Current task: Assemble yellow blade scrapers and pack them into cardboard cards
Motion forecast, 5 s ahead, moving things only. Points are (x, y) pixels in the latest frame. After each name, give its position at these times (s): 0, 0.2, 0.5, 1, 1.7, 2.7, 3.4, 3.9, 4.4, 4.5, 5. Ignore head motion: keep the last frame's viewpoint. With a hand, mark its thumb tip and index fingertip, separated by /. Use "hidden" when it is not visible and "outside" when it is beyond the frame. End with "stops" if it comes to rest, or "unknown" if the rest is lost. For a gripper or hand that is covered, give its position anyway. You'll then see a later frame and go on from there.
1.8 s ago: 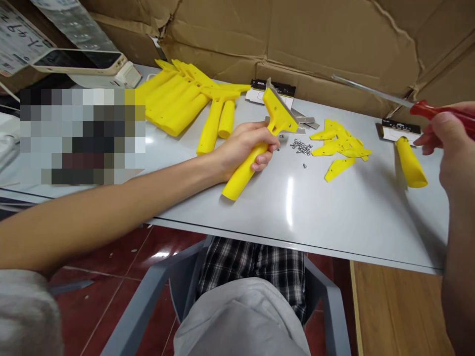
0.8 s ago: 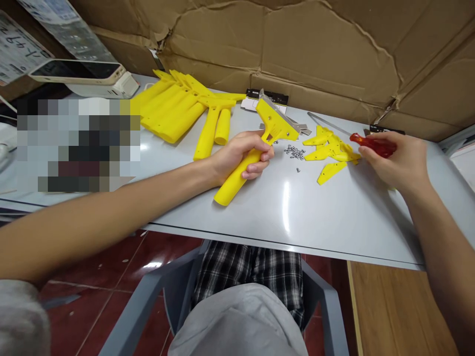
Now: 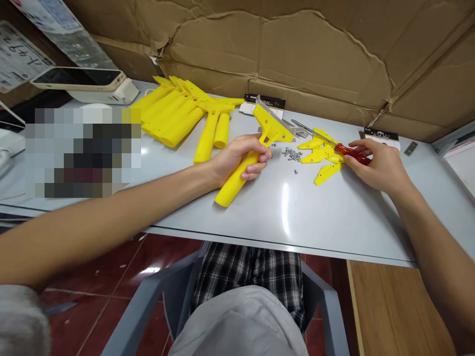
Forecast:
yellow blade scraper: (256, 152) (255, 151) (254, 152) (248, 143) (252, 148) (256, 147) (253, 158) (253, 168) (254, 174) stops
small metal screw: hidden hidden hidden hidden hidden hidden (299, 162) (299, 161) (290, 162) (288, 162) (289, 157)
left hand: (269, 150)/(261, 148) (269, 150)/(261, 147) (269, 150)/(262, 149) (263, 139)/(256, 141) (266, 144)/(258, 146) (259, 127)/(265, 136) (277, 144)/(268, 145) (278, 159)/(275, 159) (284, 166)/(280, 168) (285, 167)/(281, 168) (283, 160)/(281, 161)
right hand: (346, 158)/(348, 147) (345, 158)/(348, 145) (344, 148)/(343, 139) (312, 156)/(303, 156) (302, 162)/(300, 163) (303, 164)/(299, 164) (304, 157)/(305, 159) (302, 159)/(303, 161) (290, 160)/(291, 163) (289, 159)/(291, 162) (290, 156)/(290, 158)

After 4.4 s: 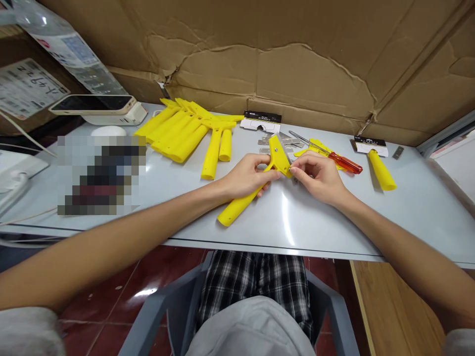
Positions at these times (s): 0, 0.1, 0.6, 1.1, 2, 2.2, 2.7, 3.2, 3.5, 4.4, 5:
right hand: (289, 169)/(290, 171) (288, 168)/(290, 171) (289, 165)/(289, 167) (290, 163)/(286, 165) (296, 175)/(288, 168) stops

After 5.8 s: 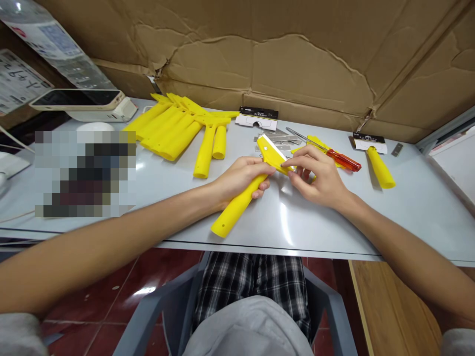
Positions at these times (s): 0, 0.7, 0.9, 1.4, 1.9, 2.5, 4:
yellow blade scraper: (252, 186) (261, 169) (258, 163) (257, 160) (254, 158) (258, 168) (267, 181)
small metal screw: hidden hidden hidden hidden hidden (291, 173) (293, 160)
left hand: (277, 169)/(277, 171) (274, 173)/(270, 148) (271, 169)/(267, 139) (266, 164)/(266, 139) (263, 162)/(267, 156) (276, 174)/(285, 151) (288, 173)/(285, 159)
right hand: (292, 174)/(283, 168) (291, 161)/(294, 154) (303, 154)/(301, 151) (299, 169)/(294, 169) (294, 178)/(290, 178) (296, 173)/(293, 174) (295, 158)/(293, 160)

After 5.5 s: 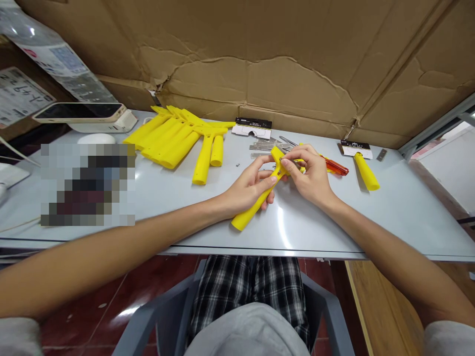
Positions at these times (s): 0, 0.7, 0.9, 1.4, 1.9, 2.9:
yellow blade scraper: (263, 191) (263, 192) (263, 191) (263, 194) (260, 183) (253, 176)
small metal screw: (281, 162) (280, 163) (280, 163) (280, 163) (271, 166) (262, 159)
left hand: (288, 178)/(280, 164) (287, 177)/(279, 166) (284, 177)/(278, 166) (287, 178)/(279, 167) (275, 170)/(271, 159) (263, 162)/(262, 152)
right hand: (280, 160)/(281, 160) (280, 160)/(281, 161) (282, 161)/(279, 162) (282, 161)/(281, 163) (301, 148)/(300, 153) (322, 167)/(325, 164)

